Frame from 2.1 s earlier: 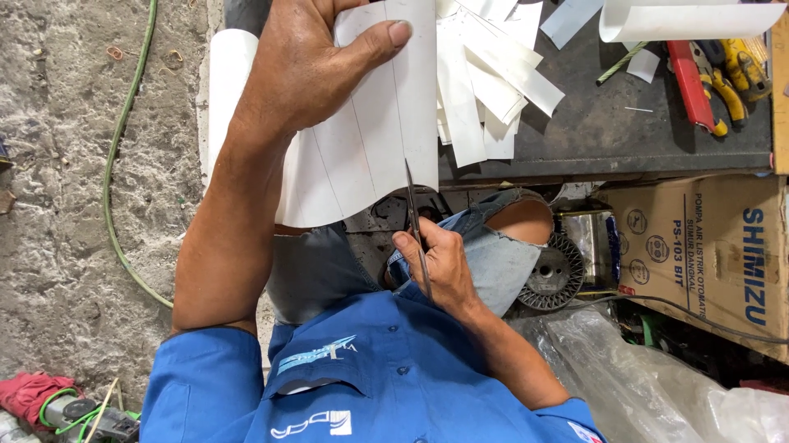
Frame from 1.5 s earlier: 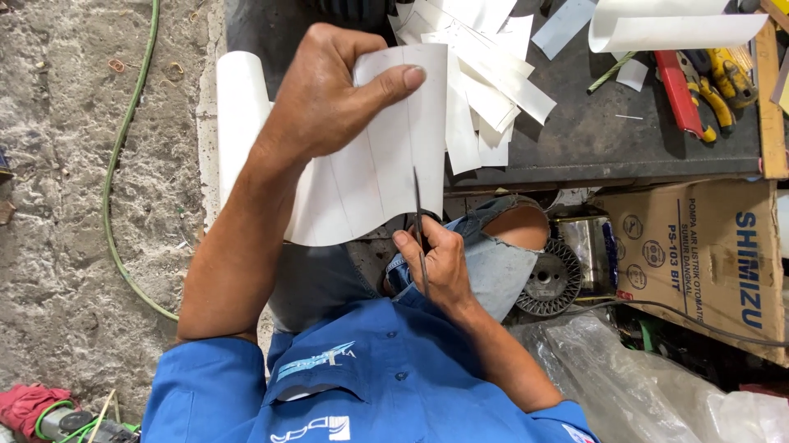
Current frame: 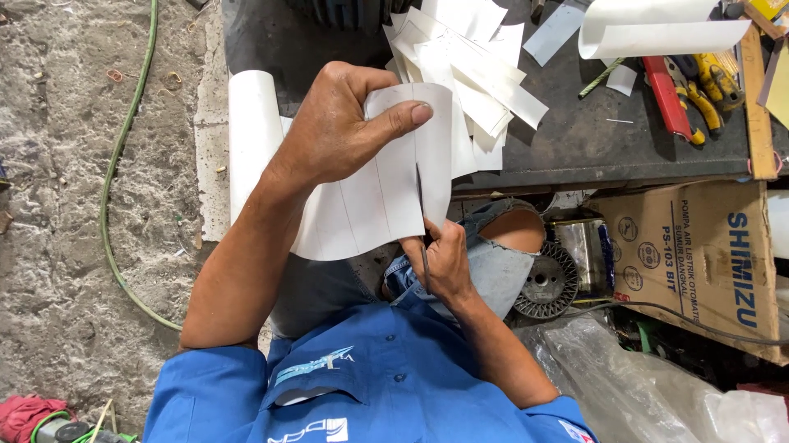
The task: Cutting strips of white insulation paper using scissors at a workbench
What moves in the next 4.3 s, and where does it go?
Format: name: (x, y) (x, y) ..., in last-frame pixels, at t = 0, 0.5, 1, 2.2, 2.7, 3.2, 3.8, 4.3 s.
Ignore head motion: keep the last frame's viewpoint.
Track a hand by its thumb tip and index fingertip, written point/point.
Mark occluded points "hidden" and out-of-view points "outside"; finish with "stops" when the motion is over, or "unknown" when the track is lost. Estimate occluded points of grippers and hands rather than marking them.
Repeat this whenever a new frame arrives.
metal scissors with orange handle: (424, 224) (425, 220) (426, 216) (435, 200) (433, 192) (432, 182) (434, 157) (471, 161)
roll of lined white insulation paper: (351, 182) (351, 186) (353, 186) (354, 189) (351, 191) (346, 189) (341, 182) (340, 159)
white paper strip: hidden hidden hidden (463, 160) (455, 150) (453, 145) (450, 98) (439, 141)
left hand: (432, 109)/(381, 132) (433, 114)/(378, 135) (436, 118)/(380, 138) (414, 119)/(413, 137) (411, 120)/(414, 136) (413, 121)/(418, 129) (413, 108)/(411, 127) (399, 99)/(371, 99)
right hand: (402, 227)/(420, 250) (400, 226)/(432, 247) (406, 221)/(435, 243) (417, 211)/(433, 228) (412, 200)/(425, 226) (411, 186)/(420, 215) (417, 163)/(423, 203) (417, 190)/(445, 217)

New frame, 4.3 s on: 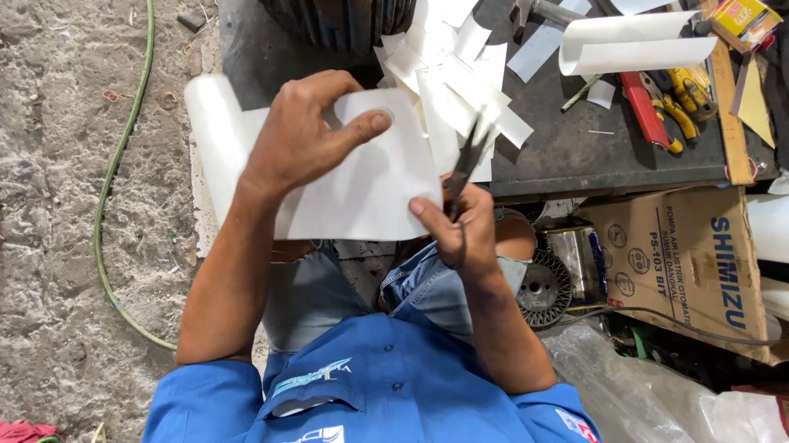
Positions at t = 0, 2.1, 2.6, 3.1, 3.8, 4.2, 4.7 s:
metal scissors with orange handle: (461, 172) (411, 235) (409, 235) (409, 236) (410, 235) (411, 233) (414, 229)
roll of lined white insulation paper: (335, 172) hidden (328, 152) (328, 152) (329, 153) (330, 160) (333, 165)
right hand: (410, 201)/(438, 226) (388, 249)/(404, 265) (388, 247)/(399, 263) (388, 249)/(400, 264) (387, 246)/(408, 266) (390, 238)/(425, 262) (393, 234)/(428, 259)

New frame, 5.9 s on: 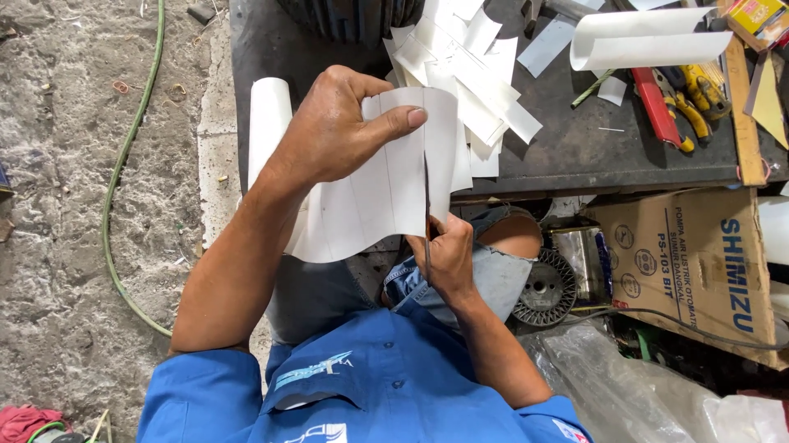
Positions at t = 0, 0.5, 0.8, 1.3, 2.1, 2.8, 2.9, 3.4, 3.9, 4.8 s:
metal scissors with orange handle: (428, 214) (431, 211) (434, 206) (434, 201) (432, 186) (430, 121) (431, 124) (438, 155) (464, 129) (466, 140)
roll of lined white insulation paper: (351, 180) (355, 188) (356, 189) (358, 193) (352, 195) (340, 151) (336, 149) (325, 149) (302, 153) (311, 143)
white paper strip: hidden (452, 166) (452, 162) (454, 171) (453, 171) (455, 101) (471, 122) (479, 168) (469, 92) hidden
left hand: (425, 110)/(389, 138) (431, 123)/(418, 133) (434, 124)/(418, 134) (428, 129)/(413, 142) (425, 132)/(414, 140) (413, 70)/(387, 93) (402, 59)/(357, 95) (371, 91)/(343, 88) (364, 86)/(302, 111) (369, 71)/(320, 100)
right hand: (403, 223)/(433, 246) (416, 220)/(433, 239) (419, 215)/(431, 233) (424, 218)/(433, 236) (434, 208)/(445, 222) (428, 129)/(409, 169) (425, 122)/(414, 172) (399, 179)/(418, 195) (458, 142)/(485, 147) (422, 155)/(456, 143)

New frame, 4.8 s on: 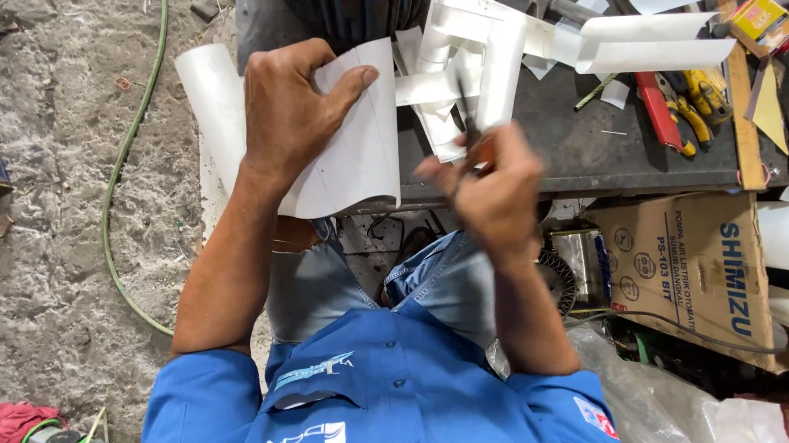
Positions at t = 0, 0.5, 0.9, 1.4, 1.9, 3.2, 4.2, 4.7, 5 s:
metal scissors with orange handle: (472, 138) (433, 205) (413, 233) (412, 229) (409, 229) (412, 228) (419, 218) stops
roll of lined white insulation paper: (318, 138) (315, 119) (333, 131) (336, 139) (336, 142) (341, 152) (352, 170) stops
left hand: (377, 67)/(328, 95) (367, 37)/(323, 73) (392, 48)/(377, 22) (384, 46)/(376, 17) (384, 50)/(372, 18) (406, 66)/(322, 95) (423, 97)/(344, 121) (428, 106)/(347, 123) (407, 101)/(359, 130)
right hand: (428, 152)/(462, 141) (413, 225)/(427, 234) (390, 249)/(416, 261) (395, 250)/(406, 260) (392, 249)/(406, 262) (392, 237)/(427, 260) (398, 225)/(422, 249) (407, 225)/(435, 245) (401, 219)/(432, 247)

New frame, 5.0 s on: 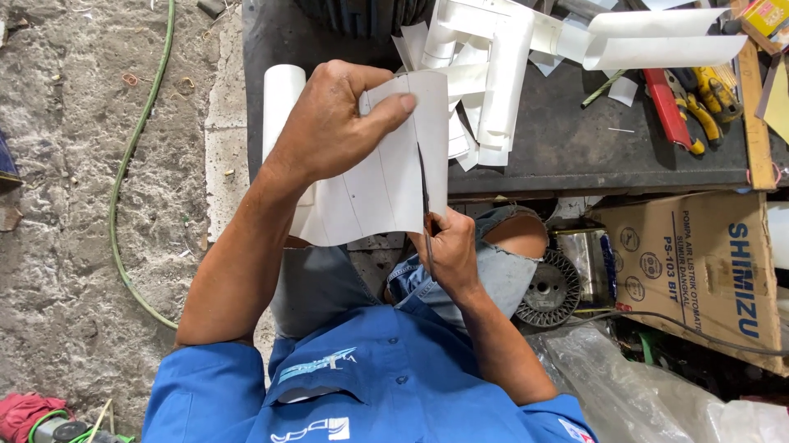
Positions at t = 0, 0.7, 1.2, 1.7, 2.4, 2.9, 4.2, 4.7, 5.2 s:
metal scissors with orange handle: (427, 212) (428, 203) (442, 200) (441, 196) (439, 198) (439, 198) (449, 191) (452, 183) (456, 168)
roll of lined white insulation paper: (351, 170) (342, 163) (347, 172) (357, 184) (356, 184) (356, 185) (367, 190) (368, 187) (373, 184)
white paper strip: hidden hidden hidden hidden hidden hidden (466, 149) (466, 143) (478, 127)
left hand: (410, 98)/(363, 126) (405, 109)/(375, 132) (427, 120)/(384, 136) (426, 111)/(380, 134) (415, 113)/(415, 127) (421, 113)/(416, 134) (435, 130)/(425, 151) (437, 125)/(426, 148) (443, 119)/(438, 136)
right hand: (404, 216)/(436, 244) (411, 215)/(420, 237) (432, 212)/(428, 230) (424, 213)/(436, 230) (419, 210)/(430, 226) (420, 204)/(428, 229) (427, 197)/(435, 220) (431, 187)/(438, 214) (438, 172)/(442, 210)

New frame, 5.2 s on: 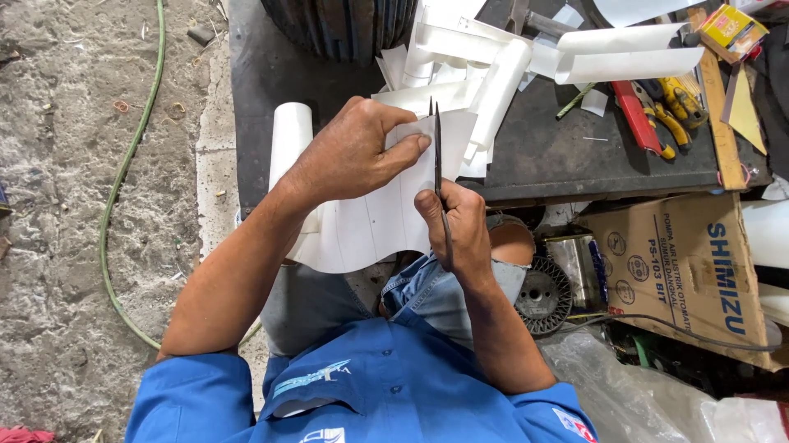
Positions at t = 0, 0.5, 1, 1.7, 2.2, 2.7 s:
metal scissors with orange handle: (438, 181) (437, 173) (474, 132) (415, 181) (434, 183) (408, 256)
roll of lined white insulation paper: (357, 199) (355, 192) (336, 176) (302, 190) (318, 176) (307, 143)
white paper strip: (456, 141) (454, 138) (433, 128) stops
left hand: (421, 135)/(418, 151) (418, 128)/(415, 144) (399, 109)/(362, 135) (323, 143)/(311, 117) (381, 132)/(355, 126) (394, 83)/(341, 104)
right hand: (419, 185)/(426, 221) (417, 176)/(427, 214) (446, 157)/(444, 171) (382, 204)/(396, 196) (402, 202)/(414, 202) (391, 280)/(399, 277)

